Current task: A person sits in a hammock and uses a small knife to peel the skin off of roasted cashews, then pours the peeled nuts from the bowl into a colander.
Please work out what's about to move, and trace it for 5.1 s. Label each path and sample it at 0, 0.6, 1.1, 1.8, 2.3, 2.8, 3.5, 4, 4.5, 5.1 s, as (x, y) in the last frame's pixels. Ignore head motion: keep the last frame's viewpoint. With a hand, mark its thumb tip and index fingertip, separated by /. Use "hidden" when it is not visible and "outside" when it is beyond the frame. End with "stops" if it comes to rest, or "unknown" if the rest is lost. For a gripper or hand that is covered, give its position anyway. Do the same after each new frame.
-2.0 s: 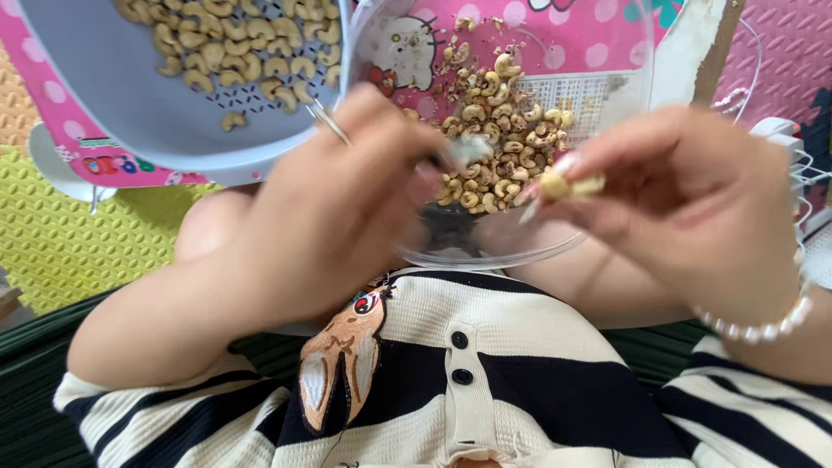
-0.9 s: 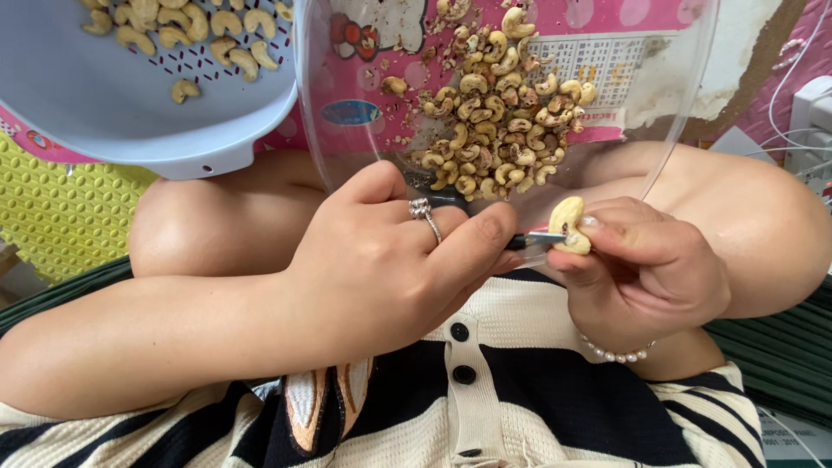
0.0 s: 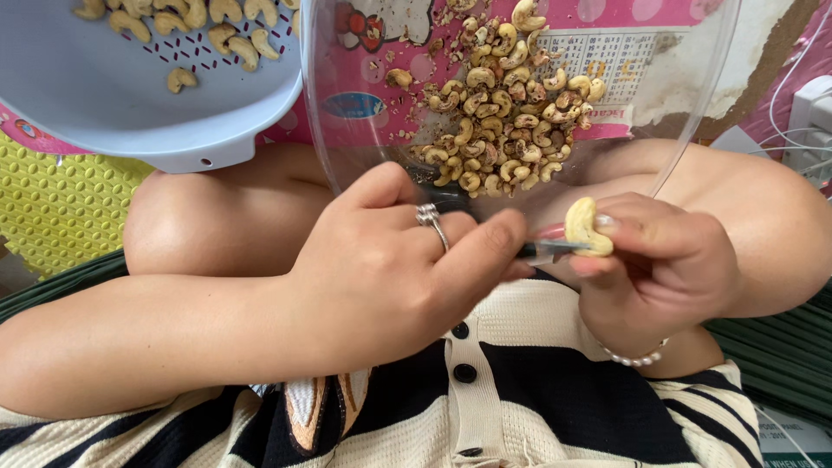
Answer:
small black-handled knife: (528, 250) (514, 222) (521, 249) (518, 246) (518, 236) (510, 227) (502, 203) (510, 223) (505, 222) (358, 173)
cashew nut: (582, 226) (541, 248) (575, 236) (575, 234) (573, 230) (572, 223) (518, 250) (574, 230) (575, 236) (557, 242)
left hand: (528, 267)/(506, 220) (524, 248)/(479, 227) (527, 264)/(463, 256) (525, 257)/(453, 260) (517, 239)/(455, 252) (514, 234)/(448, 248) (512, 233)/(470, 208) (489, 192)/(463, 212) (460, 172)/(462, 200) (466, 166)/(451, 218)
right hand: (587, 260)/(603, 226) (559, 268)/(522, 258) (595, 269)/(556, 240) (565, 262)/(555, 243) (565, 258)/(556, 241) (565, 256)/(552, 237) (521, 264)/(513, 247) (582, 249)/(606, 272) (581, 260)/(614, 275) (576, 255)/(569, 247)

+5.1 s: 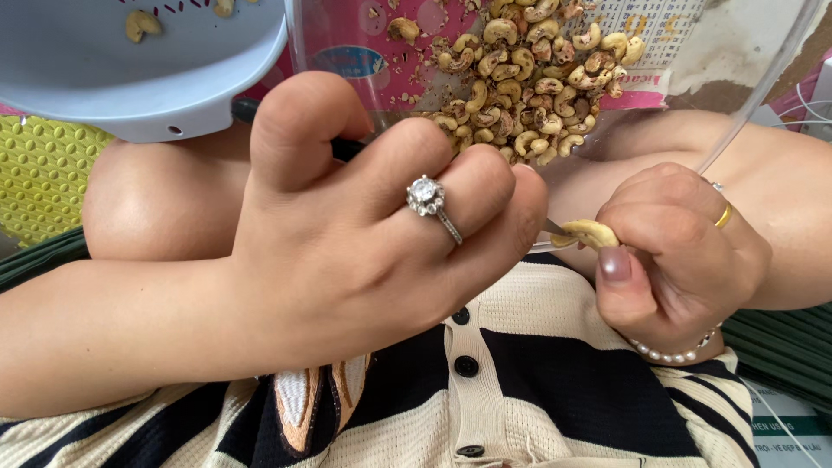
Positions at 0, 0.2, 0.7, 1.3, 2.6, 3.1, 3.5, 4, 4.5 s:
small black-handled knife: (358, 152) (359, 155) (381, 145) (302, 85) hidden hidden (517, 169) (515, 230) (517, 212)
cashew nut: (586, 233) (586, 241) (563, 245) (567, 214) hidden hidden hidden hidden hidden
cashew nut: hidden hidden hidden hidden hidden hidden (568, 151) (557, 199) (550, 189)
left hand: (495, 145)/(474, 212) (497, 167)/(499, 199) (499, 173)/(487, 211) (514, 158)/(491, 173) (454, 175)/(488, 103) (399, 154)/outside (521, 191)/(462, 172) (512, 217)/(450, 236) (468, 181)/(448, 221)
right hand: (609, 250)/(599, 238) (609, 265)/(605, 246) (584, 259)/(579, 253) (593, 218)/(577, 221) (492, 169)/(518, 145) (534, 93)/(538, 77) (560, 168)/(641, 173) (551, 228)/(637, 271) (538, 220)/(625, 258)

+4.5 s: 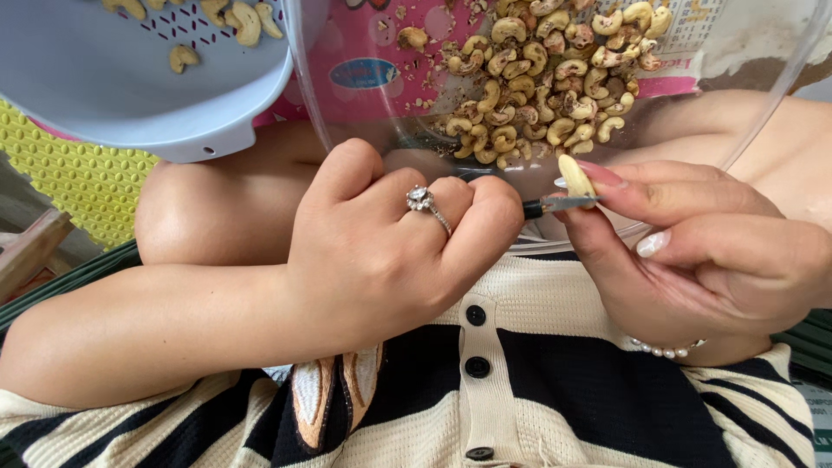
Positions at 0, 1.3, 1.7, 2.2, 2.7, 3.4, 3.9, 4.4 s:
small black-handled knife: (532, 208) (529, 195) (545, 208) (538, 192) (532, 188) (372, 129) (261, 88) (502, 176)
cashew nut: (576, 181) (598, 194) (623, 182) (621, 169) (627, 153) hidden hidden hidden
cashew nut: hidden hidden hidden hidden hidden hidden (539, 81) (605, 171)
left hand: (476, 177)/(458, 220) (544, 265)/(515, 184) (531, 212)/(476, 215) (500, 173)/(458, 220) (517, 189)/(461, 203) (426, 173)/(407, 124) (428, 126)/(425, 119) (521, 219)/(468, 170)
right hand: (564, 215)/(664, 255) (585, 220)/(593, 167) (604, 220)/(629, 168) (607, 205)/(634, 161) (627, 193)/(638, 148) (569, 151)/(574, 114) (548, 93)/(534, 73) (573, 207)/(674, 162)

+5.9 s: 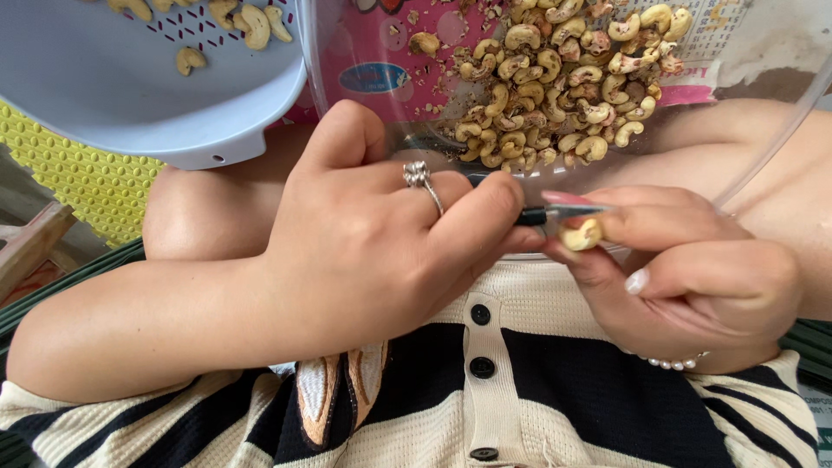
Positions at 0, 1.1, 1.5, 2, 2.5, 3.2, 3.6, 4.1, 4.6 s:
small black-handled knife: (532, 216) (530, 239) (531, 243) (532, 234) (524, 235) (514, 244) (391, 283) (310, 301) (241, 164)
cashew nut: (581, 235) (595, 220) (588, 220) (582, 212) (581, 200) (581, 209) (635, 408) hidden hidden
left hand: (540, 224)/(474, 208) (539, 258)/(481, 220) (546, 258)/(467, 225) (546, 244)/(472, 218) (533, 248)/(469, 229) (517, 277)/(507, 230) (459, 207)/(506, 265) (289, 286)/(398, 221) (214, 102)/(256, 171)
right hand: (573, 252)/(653, 320) (574, 251)/(618, 208) (570, 240)/(598, 197) (561, 244)/(601, 194) (576, 238)/(591, 183) (564, 250)/(590, 203) (648, 421)/(593, 394) outside (628, 17)/(632, 11)

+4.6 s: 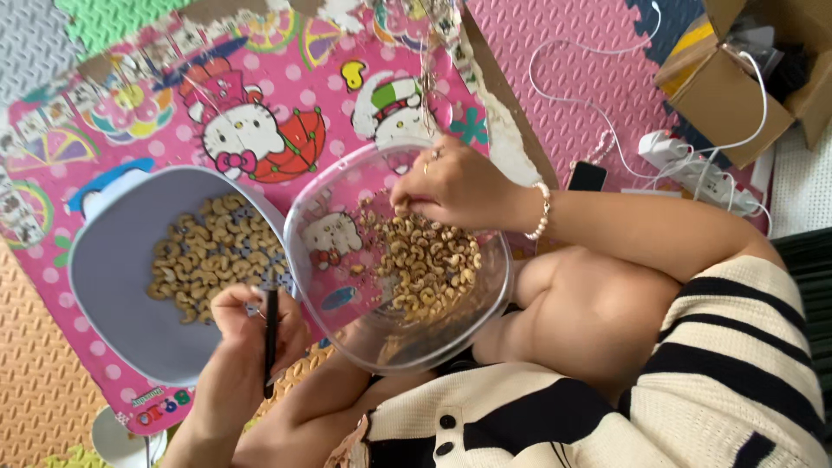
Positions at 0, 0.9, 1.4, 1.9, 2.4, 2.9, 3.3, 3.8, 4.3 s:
small black-handled knife: (270, 331) (329, 311) (292, 279) (287, 272) (285, 269) (293, 267) (295, 269) (295, 270) (301, 277)
cashew nut: hidden (381, 213) (382, 210) (389, 225) (393, 237) (393, 245) (395, 247) (392, 246) (400, 249)
left hand: (258, 304)/(278, 334) (323, 293)/(327, 283) (318, 253)/(338, 237) (307, 251)/(344, 247) (337, 251)/(342, 246) (345, 253)/(351, 247) (349, 255)/(355, 248) (353, 256)/(354, 251) (360, 265)/(358, 255)
right hand: (410, 213)/(401, 210) (389, 226)/(383, 213) (396, 223)/(388, 205) (392, 230)/(391, 216) (404, 231)/(393, 225) (407, 237)/(393, 234) (412, 231)/(397, 239) (406, 241)/(390, 239) (414, 235)/(407, 241)

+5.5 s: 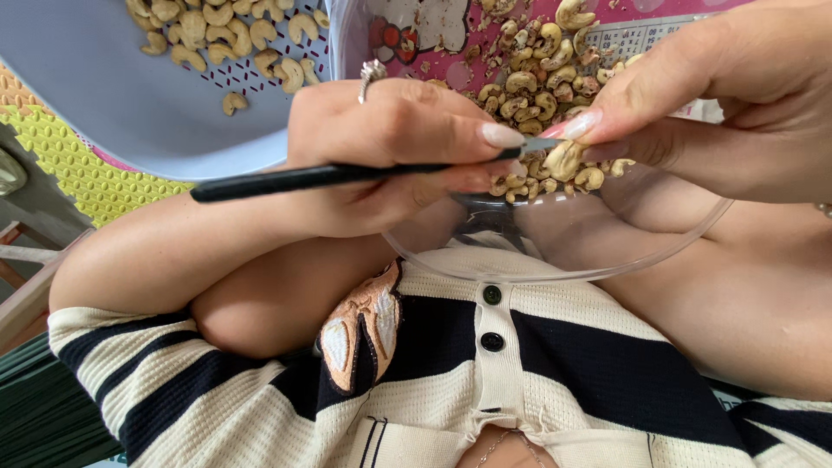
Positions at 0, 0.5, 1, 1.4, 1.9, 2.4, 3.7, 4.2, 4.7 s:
small black-handled knife: (370, 170) (367, 178) (373, 177) (379, 182) (370, 175) (374, 176) (295, 183) (29, 446) (237, 332)
cashew nut: (563, 159) (560, 164) (558, 167) (563, 177) (558, 174) (558, 180) (555, 111) hidden hidden
left hand: (488, 184)/(492, 144) (483, 199)/(488, 158) (490, 200)/(493, 160) (492, 210)/(495, 168) (481, 210)/(481, 164) (488, 215)/(488, 171) (393, 186)/(418, 162) (355, 310)/(381, 242) (334, 307)/(292, 309)

